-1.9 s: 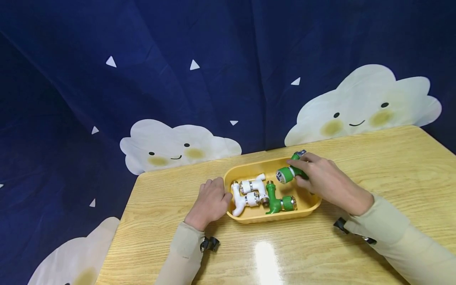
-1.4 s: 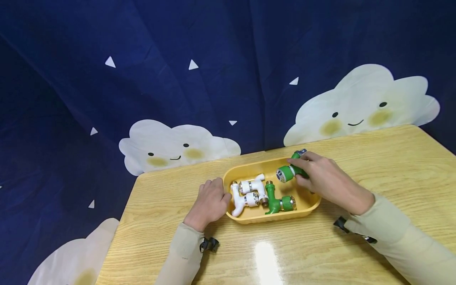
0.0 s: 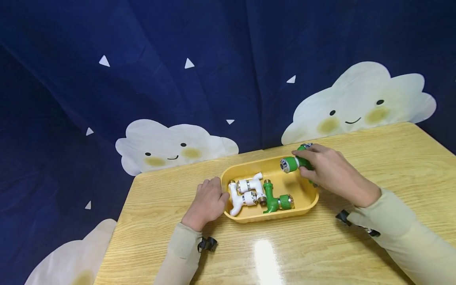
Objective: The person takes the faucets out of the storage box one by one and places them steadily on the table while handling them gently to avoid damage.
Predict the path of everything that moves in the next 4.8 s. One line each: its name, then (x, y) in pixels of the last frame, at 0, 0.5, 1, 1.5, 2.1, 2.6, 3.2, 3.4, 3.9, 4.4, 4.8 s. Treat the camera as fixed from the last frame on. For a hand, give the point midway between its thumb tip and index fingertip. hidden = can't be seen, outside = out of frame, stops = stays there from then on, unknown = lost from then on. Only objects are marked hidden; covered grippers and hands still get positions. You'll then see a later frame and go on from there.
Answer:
green faucet: (299, 162) (302, 159) (305, 157) (307, 157) (309, 155) (312, 155) (314, 153) (314, 153) (319, 151) stops
right hand: (299, 160) (303, 157) (305, 155) (307, 154) (309, 154) (311, 153) (314, 151) (315, 151) (319, 148) stops

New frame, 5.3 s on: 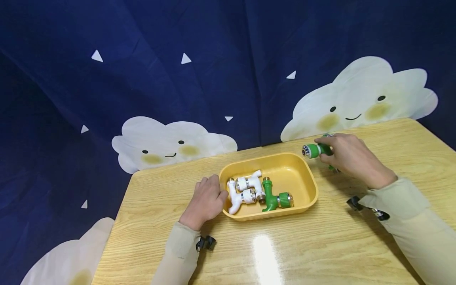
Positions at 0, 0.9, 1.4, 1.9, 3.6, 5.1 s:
green faucet: (321, 150) (321, 152) (321, 153) (321, 155) (319, 163) (319, 164)
right hand: (320, 147) (320, 150) (320, 151) (319, 154) (316, 162) (313, 165)

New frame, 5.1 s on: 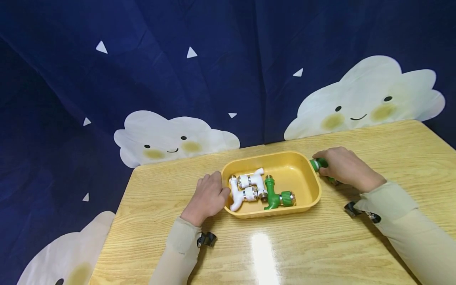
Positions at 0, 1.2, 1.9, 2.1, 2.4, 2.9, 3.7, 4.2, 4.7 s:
right hand: (316, 164) (317, 164) (319, 162) (319, 161) (319, 160) (320, 158) (320, 156) (318, 155) (316, 155)

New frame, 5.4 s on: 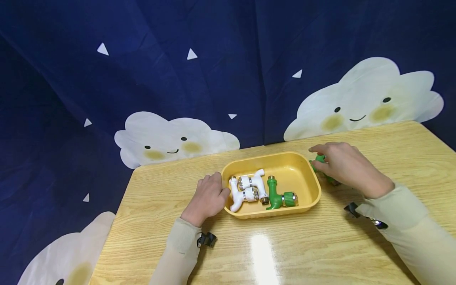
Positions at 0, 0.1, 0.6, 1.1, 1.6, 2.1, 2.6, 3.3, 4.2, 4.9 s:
right hand: (313, 155) (312, 156) (310, 156) (306, 160) (305, 162) (302, 165) (298, 169) (293, 175) (286, 183) (285, 192)

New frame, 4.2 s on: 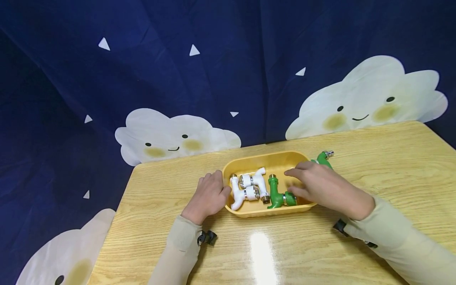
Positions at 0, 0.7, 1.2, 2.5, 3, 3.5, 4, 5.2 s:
right hand: (288, 182) (286, 191) (284, 194) (283, 195) (283, 196) (283, 197) stops

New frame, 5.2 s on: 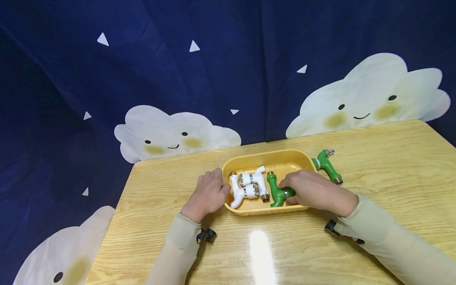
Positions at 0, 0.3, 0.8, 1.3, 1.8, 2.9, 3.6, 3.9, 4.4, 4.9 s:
green faucet: (279, 193) (279, 192) (279, 191) (279, 190) (278, 187) (284, 184) (285, 183) (286, 183) (287, 181) (288, 179)
right hand: (285, 198) (285, 195) (286, 192) (285, 190) (284, 186) (290, 184) (293, 182) stops

